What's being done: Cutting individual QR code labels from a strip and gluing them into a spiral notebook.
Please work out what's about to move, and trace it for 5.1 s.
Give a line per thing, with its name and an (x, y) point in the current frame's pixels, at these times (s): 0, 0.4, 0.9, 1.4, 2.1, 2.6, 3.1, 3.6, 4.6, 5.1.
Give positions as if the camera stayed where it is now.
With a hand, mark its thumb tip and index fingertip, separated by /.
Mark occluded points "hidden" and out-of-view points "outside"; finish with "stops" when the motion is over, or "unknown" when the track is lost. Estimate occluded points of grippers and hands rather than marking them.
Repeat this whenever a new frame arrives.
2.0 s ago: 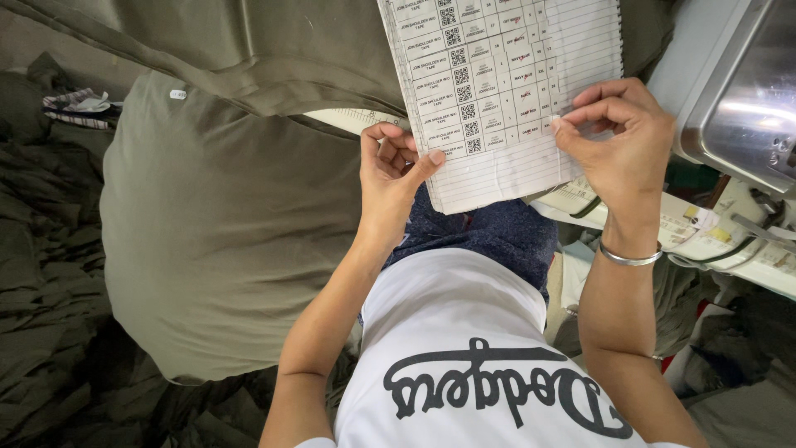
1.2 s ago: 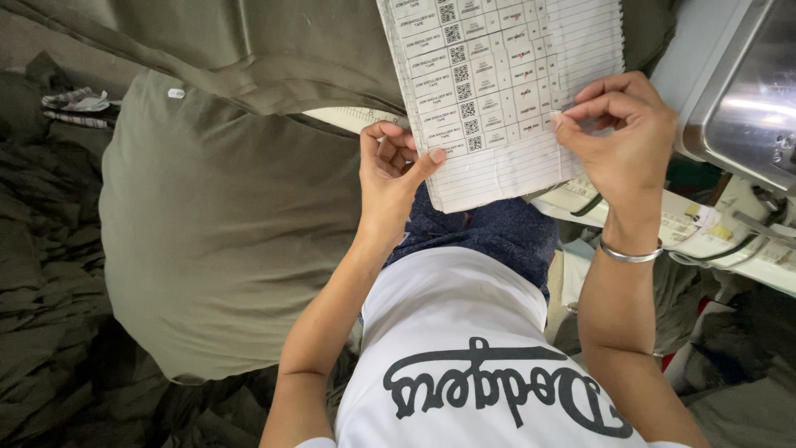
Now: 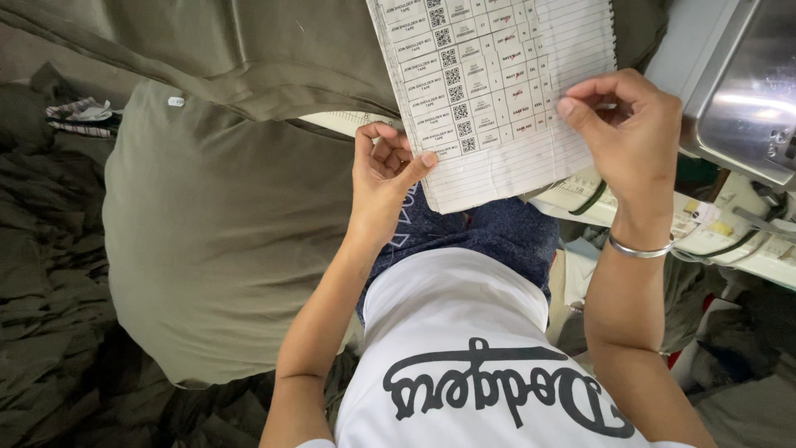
open spiral notebook with QR labels: (498, 87) (499, 84) (494, 79) (509, 47) stops
white QR label strip: hidden hidden hidden hidden outside outside outside (570, 145) (563, 174) (551, 179)
left hand: (429, 158)/(392, 139) (428, 155)/(389, 133) (427, 151)/(391, 132) (382, 132)/(389, 188) (364, 151)/(358, 192) (372, 151)/(363, 189) (337, 100)/(344, 107) (542, 179)/(539, 134) (562, 180)/(586, 172) (516, 188)/(532, 183)
right hand: (555, 102)/(567, 96) (552, 102)/(563, 99) (533, 111)/(591, 88) outside outside outside unknown

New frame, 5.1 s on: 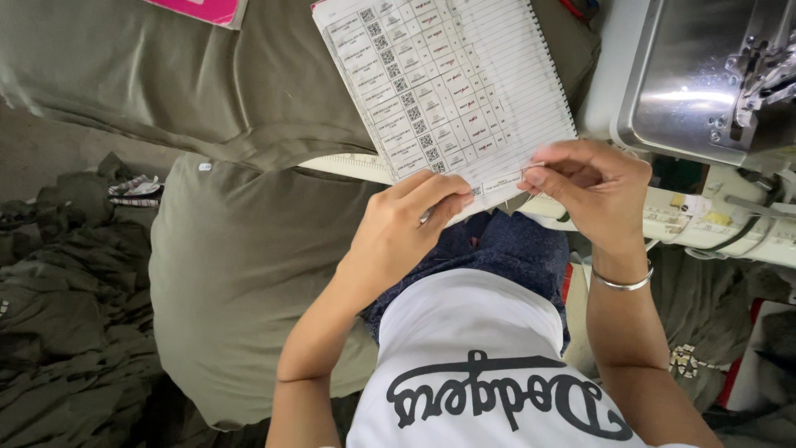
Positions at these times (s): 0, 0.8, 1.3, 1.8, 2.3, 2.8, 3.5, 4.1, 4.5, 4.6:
white QR label strip: (495, 187) (503, 194) (501, 193) (464, 141) (515, 151) (566, 188) (570, 197) (591, 237) (551, 255) (511, 229)
red and blue thread snips: (577, 6) (577, 6) outside outside (586, 145) (563, 205) (567, 210) (618, 236) (600, 182) (595, 168)
left hand: (462, 197)/(472, 191) (491, 193)/(499, 187) (485, 190)/(494, 185) (452, 150)/(455, 137) (500, 162)/(502, 150) (563, 190)/(561, 181) (565, 198)/(566, 185) (599, 237)/(603, 231) (543, 265)/(551, 244) (512, 240)/(508, 221)
right hand: (530, 174)/(542, 155) (515, 195)/(525, 177) (509, 195)/(518, 176) outside (598, 156)/(571, 166) (571, 219)/(542, 226) (576, 224)/(547, 240) (632, 227)/(603, 239) outside/(589, 10) (559, 9)/(570, 22)

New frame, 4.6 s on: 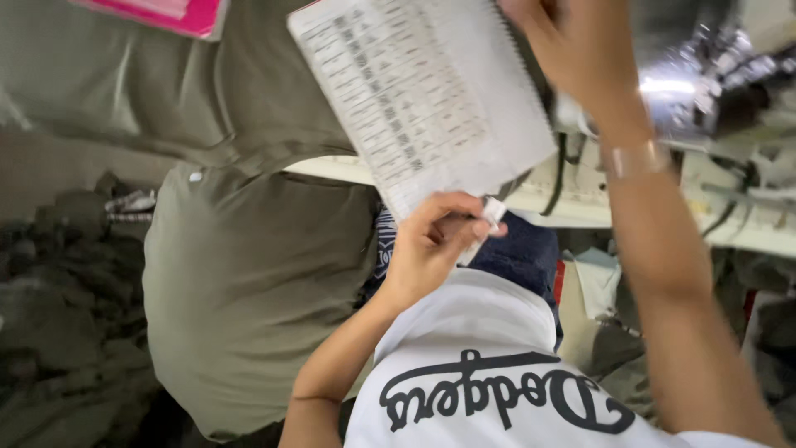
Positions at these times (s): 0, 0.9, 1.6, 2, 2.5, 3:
open spiral notebook with QR labels: (423, 90) (423, 90) (429, 114) stops
white QR label strip: (485, 224) (418, 242) (428, 196) stops
red and blue thread snips: (566, 163) (513, 37) stops
left hand: (487, 234)/(482, 216) (430, 259)/(406, 227) (399, 210)/(388, 187) (406, 201)/(396, 186) stops
right hand: (519, 15)/(531, 27) (429, 250)/(424, 237) (417, 191)/(420, 184) (411, 193)/(414, 187) stops

